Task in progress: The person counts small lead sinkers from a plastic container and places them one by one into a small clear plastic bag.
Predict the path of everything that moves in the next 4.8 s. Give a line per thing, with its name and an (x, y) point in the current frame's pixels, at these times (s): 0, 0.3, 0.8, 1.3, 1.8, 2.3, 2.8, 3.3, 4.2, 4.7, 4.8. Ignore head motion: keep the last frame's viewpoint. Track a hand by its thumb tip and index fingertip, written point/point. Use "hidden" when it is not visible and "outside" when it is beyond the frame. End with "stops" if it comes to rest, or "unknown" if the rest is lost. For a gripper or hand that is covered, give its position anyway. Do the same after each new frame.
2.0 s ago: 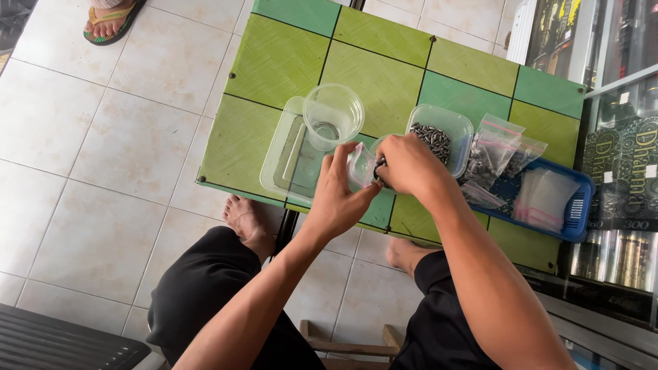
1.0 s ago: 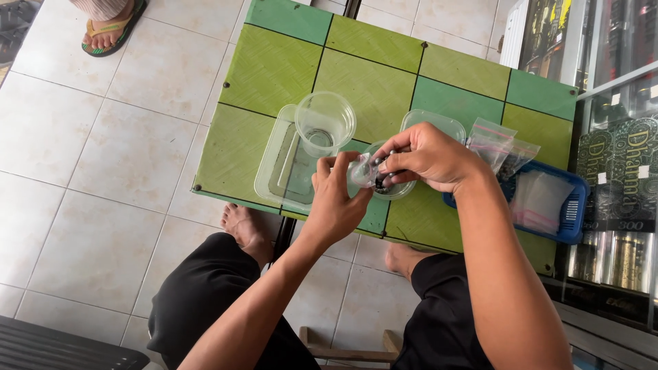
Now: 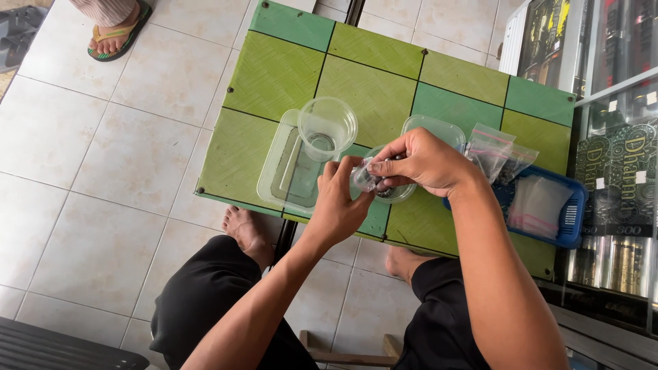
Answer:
handful of round lead sinkers: (392, 160) (390, 160) (384, 168) (384, 170) (388, 162) (388, 160) (377, 169) stops

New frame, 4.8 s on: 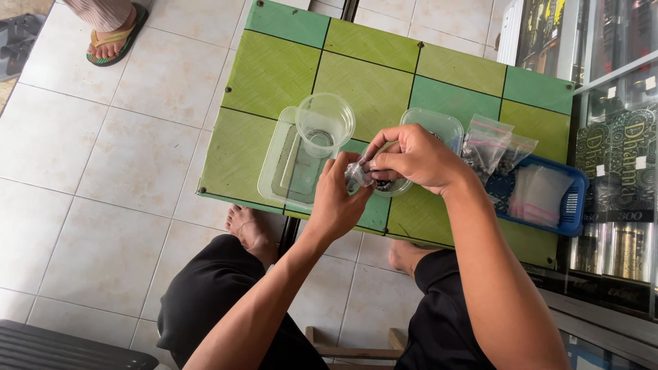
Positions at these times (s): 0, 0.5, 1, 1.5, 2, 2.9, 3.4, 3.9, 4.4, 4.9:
left hand: (370, 183)/(362, 163) (371, 183)/(362, 163) (371, 184)/(361, 162) (371, 184)/(362, 163) (371, 183)/(361, 162) (363, 190)/(350, 165) (348, 178)/(350, 171) (357, 172)/(351, 165) (359, 171)/(353, 166) (364, 184)/(358, 159)
right hand: (367, 164)/(364, 159) (373, 154)/(365, 149) (372, 163)/(363, 150) (374, 162)/(361, 152) (374, 168)/(365, 153) (369, 173)/(378, 177) (372, 175)/(379, 181) (376, 174)/(379, 180) (376, 178)/(378, 174) (384, 172)/(383, 170)

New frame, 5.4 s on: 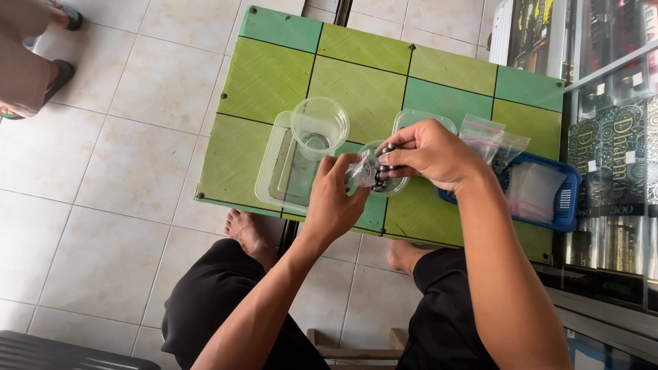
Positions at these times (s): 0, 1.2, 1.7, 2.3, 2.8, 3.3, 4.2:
right hand: (381, 162)/(378, 157) (364, 177)/(363, 166) (362, 167)/(363, 162) (362, 169)/(361, 161) (362, 173)/(361, 161) (362, 174)/(363, 161) (364, 167)/(362, 160)

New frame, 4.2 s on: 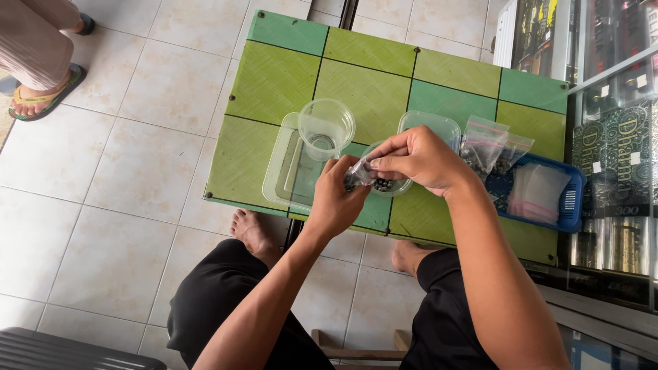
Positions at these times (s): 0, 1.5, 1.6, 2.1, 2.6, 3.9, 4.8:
right hand: (370, 166)/(368, 159) (367, 169)/(363, 160) (372, 164)/(363, 159) (371, 169)/(362, 153) (360, 173)/(359, 157) (376, 166)/(379, 181) (372, 177)/(382, 181)

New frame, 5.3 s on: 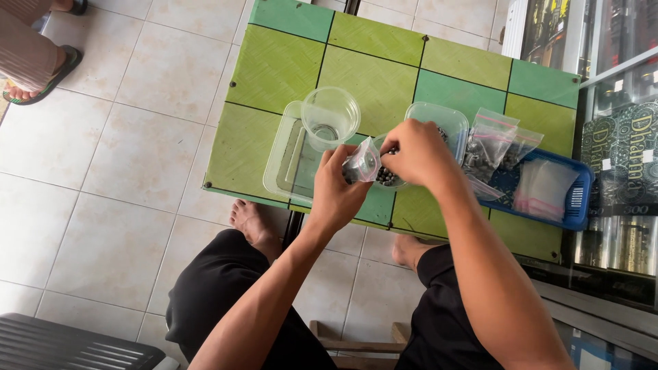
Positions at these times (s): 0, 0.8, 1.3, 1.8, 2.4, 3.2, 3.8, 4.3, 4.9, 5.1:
right hand: (384, 158)/(377, 160) (372, 153)/(368, 151) (368, 165)/(364, 157) (367, 157)/(365, 150) (368, 164)/(366, 148) (369, 154)/(364, 150) (369, 157)/(361, 151) (372, 149)/(365, 151) (371, 162)/(360, 146) (369, 157)/(365, 144)

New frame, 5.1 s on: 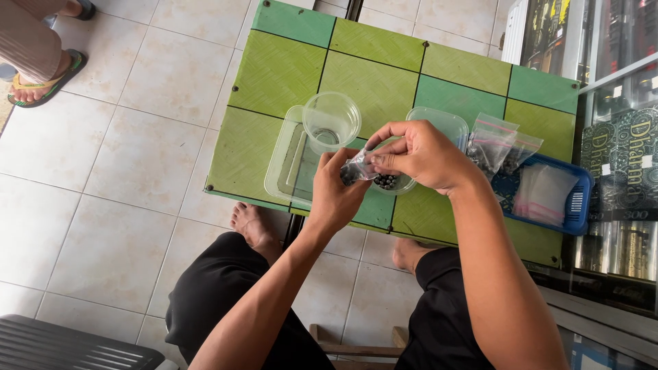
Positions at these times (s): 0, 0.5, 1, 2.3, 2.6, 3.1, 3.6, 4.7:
right hand: (371, 160)/(367, 147) (396, 152)/(383, 154) (381, 178)/(382, 179) (376, 169)/(369, 160) (368, 162)/(369, 155) (369, 167)/(367, 155) (363, 156)/(365, 155) (370, 180)/(370, 175)

